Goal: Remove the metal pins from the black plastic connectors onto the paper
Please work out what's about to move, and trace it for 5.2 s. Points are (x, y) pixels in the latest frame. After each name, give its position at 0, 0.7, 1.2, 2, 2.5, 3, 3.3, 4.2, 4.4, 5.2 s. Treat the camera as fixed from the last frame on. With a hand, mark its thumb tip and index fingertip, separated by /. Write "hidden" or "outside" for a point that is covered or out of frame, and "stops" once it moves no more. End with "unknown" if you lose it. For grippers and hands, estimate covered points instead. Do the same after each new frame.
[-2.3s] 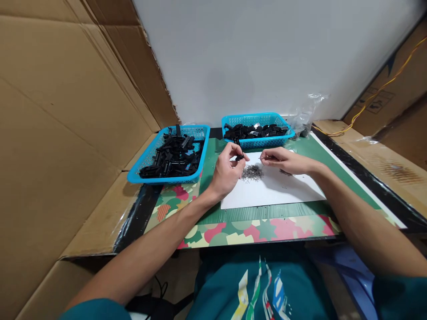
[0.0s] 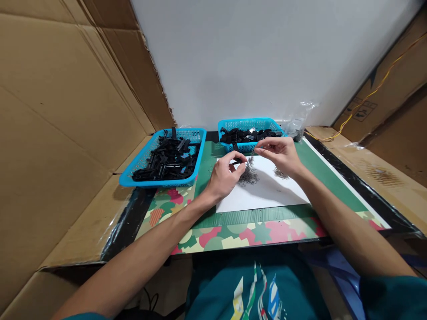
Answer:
black plastic connector: (236, 154) (239, 154) (239, 153) (241, 159) (239, 160) (239, 151) (241, 151) (248, 154) (248, 154) (262, 178)
thin metal pick tool: hidden hidden hidden hidden hidden hidden hidden (256, 174) (257, 174) (268, 169)
left hand: (246, 163)/(247, 162) (244, 164)/(246, 167) (246, 160)/(247, 165) (253, 164)/(247, 169) (251, 162)/(244, 166) (245, 155)/(244, 162) (250, 160)/(239, 140) (250, 166)/(250, 147) (249, 163)/(250, 151) (260, 181)/(260, 176)
right hand: (256, 151)/(256, 152) (255, 168)/(255, 168) (253, 160)/(254, 163) (250, 166)/(250, 162) (249, 164)/(249, 161) (250, 160)/(250, 163) (253, 163)/(250, 168) (247, 168)/(246, 174) (247, 167)/(243, 171) (271, 171)/(261, 164)

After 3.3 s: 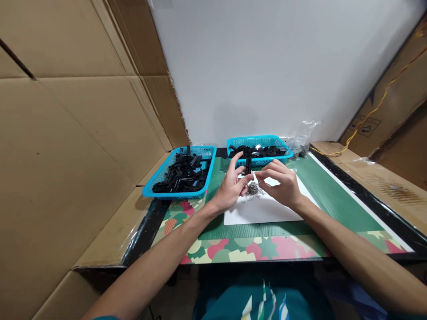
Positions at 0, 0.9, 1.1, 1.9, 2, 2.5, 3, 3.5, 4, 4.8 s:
black plastic connector: (248, 165) (254, 168) (254, 168) (269, 191) (271, 196) (268, 200) (267, 201) (268, 202) (272, 192) (237, 137)
thin metal pick tool: hidden (263, 187) (263, 186) (273, 182) (275, 181) (281, 179) (275, 182) (275, 184) (300, 174) (298, 180)
left hand: (256, 174)/(246, 155) (256, 179)/(256, 162) (255, 176)/(257, 165) (267, 194)/(266, 189) (269, 198)/(269, 193) (268, 204)/(269, 200) (269, 203)/(266, 202) (270, 204)/(265, 205) (269, 198)/(266, 195) (239, 138)/(237, 136)
right hand: (259, 176)/(257, 181) (253, 181)/(253, 186) (254, 180)/(251, 184) (277, 184)/(267, 177) (281, 180)/(268, 177) (268, 184)/(274, 197) (265, 191)/(272, 200) (264, 193)/(272, 201) (297, 165)/(299, 183) (298, 180)/(304, 193)

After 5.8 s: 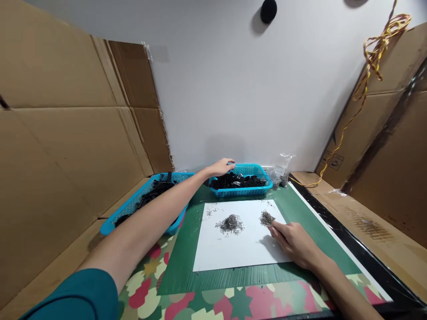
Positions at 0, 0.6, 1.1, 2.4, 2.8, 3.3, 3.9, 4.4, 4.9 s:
black plastic connector: hidden hidden hidden (180, 174) (212, 182) (259, 239) (264, 246) (263, 248) (261, 244)
thin metal pick tool: (270, 227) (265, 242) (274, 230) (265, 246) (267, 243) (269, 239) (271, 235) (272, 232) (274, 235)
left hand: (235, 166)/(235, 164) (181, 198)/(176, 196) (187, 198)/(177, 197) (188, 174)/(182, 173) (216, 180)/(211, 182) (263, 236)/(257, 239) (263, 237)/(259, 248) (265, 257)/(263, 249) (267, 255)/(268, 247)
right hand: (271, 227)/(276, 240) (270, 239)/(270, 241) (274, 229)/(273, 232) (267, 244)/(267, 247) (271, 228)/(273, 236) (279, 236)/(286, 244) (267, 234)/(272, 240) (268, 231)/(271, 234) (268, 234)/(274, 241)

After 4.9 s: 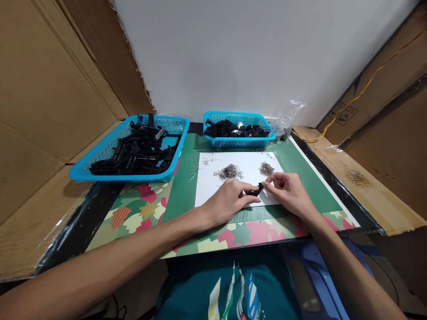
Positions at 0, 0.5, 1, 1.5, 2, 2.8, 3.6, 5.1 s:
thin metal pick tool: (269, 183) (268, 183) (266, 184) (269, 184) (269, 184) hidden (270, 186) (277, 175)

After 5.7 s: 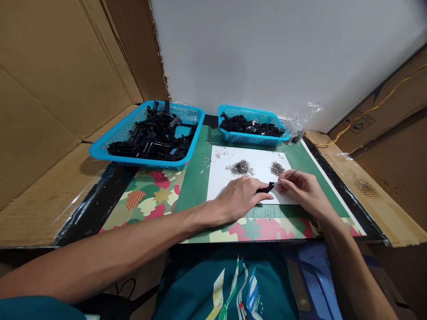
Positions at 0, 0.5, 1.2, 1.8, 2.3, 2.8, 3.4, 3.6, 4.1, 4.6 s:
black plastic connector: (267, 188) (267, 188) (204, 121) (218, 139) (222, 146) (223, 148) (266, 169) (272, 189) stops
thin metal pick tool: (288, 175) (287, 174) (236, 145) hidden hidden hidden hidden (293, 195) (282, 212) (283, 212)
left hand: (274, 196)/(272, 186) (273, 195)/(273, 188) (216, 117)/(219, 117) (228, 135)/(231, 141) (242, 146)/(238, 146) (241, 148)/(237, 150) (267, 183)/(271, 186) (265, 200)/(280, 184) (259, 197)/(270, 181) (261, 199)/(264, 194)
right hand: (278, 178)/(279, 183) (275, 181)/(277, 187) (239, 153)/(236, 156) (234, 153)/(235, 157) (242, 146)/(246, 151) (246, 146)/(244, 149) (279, 181)/(279, 186) (287, 193)/(286, 200) (276, 201)/(270, 205) (275, 201)/(267, 204)

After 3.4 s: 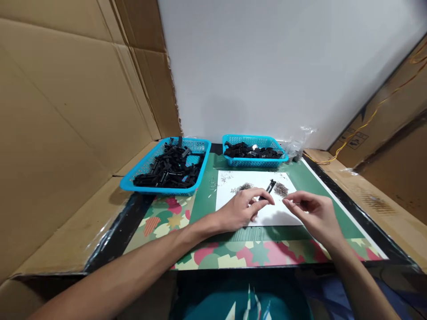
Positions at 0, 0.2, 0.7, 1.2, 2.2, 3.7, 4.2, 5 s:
black plastic connector: (269, 189) (278, 208) (274, 207) (275, 208) (275, 209) (277, 207) (233, 147) (232, 136)
thin metal pick tool: hidden (299, 214) (290, 232) (291, 232) (299, 190) (304, 193) (299, 207) (297, 204)
left hand: (271, 203)/(276, 205) (272, 220)/(284, 204) (267, 218)/(275, 201) (269, 219)/(271, 215) (270, 215)/(266, 212) (271, 213)/(270, 208) (238, 149)/(235, 144) (231, 139)/(233, 140)
right hand: (283, 200)/(284, 205) (292, 212)/(293, 220) (282, 220)/(278, 225) (282, 221)/(275, 224) (290, 191)/(289, 196) (293, 193)/(293, 198) (287, 207)/(288, 221) (286, 209)/(290, 224)

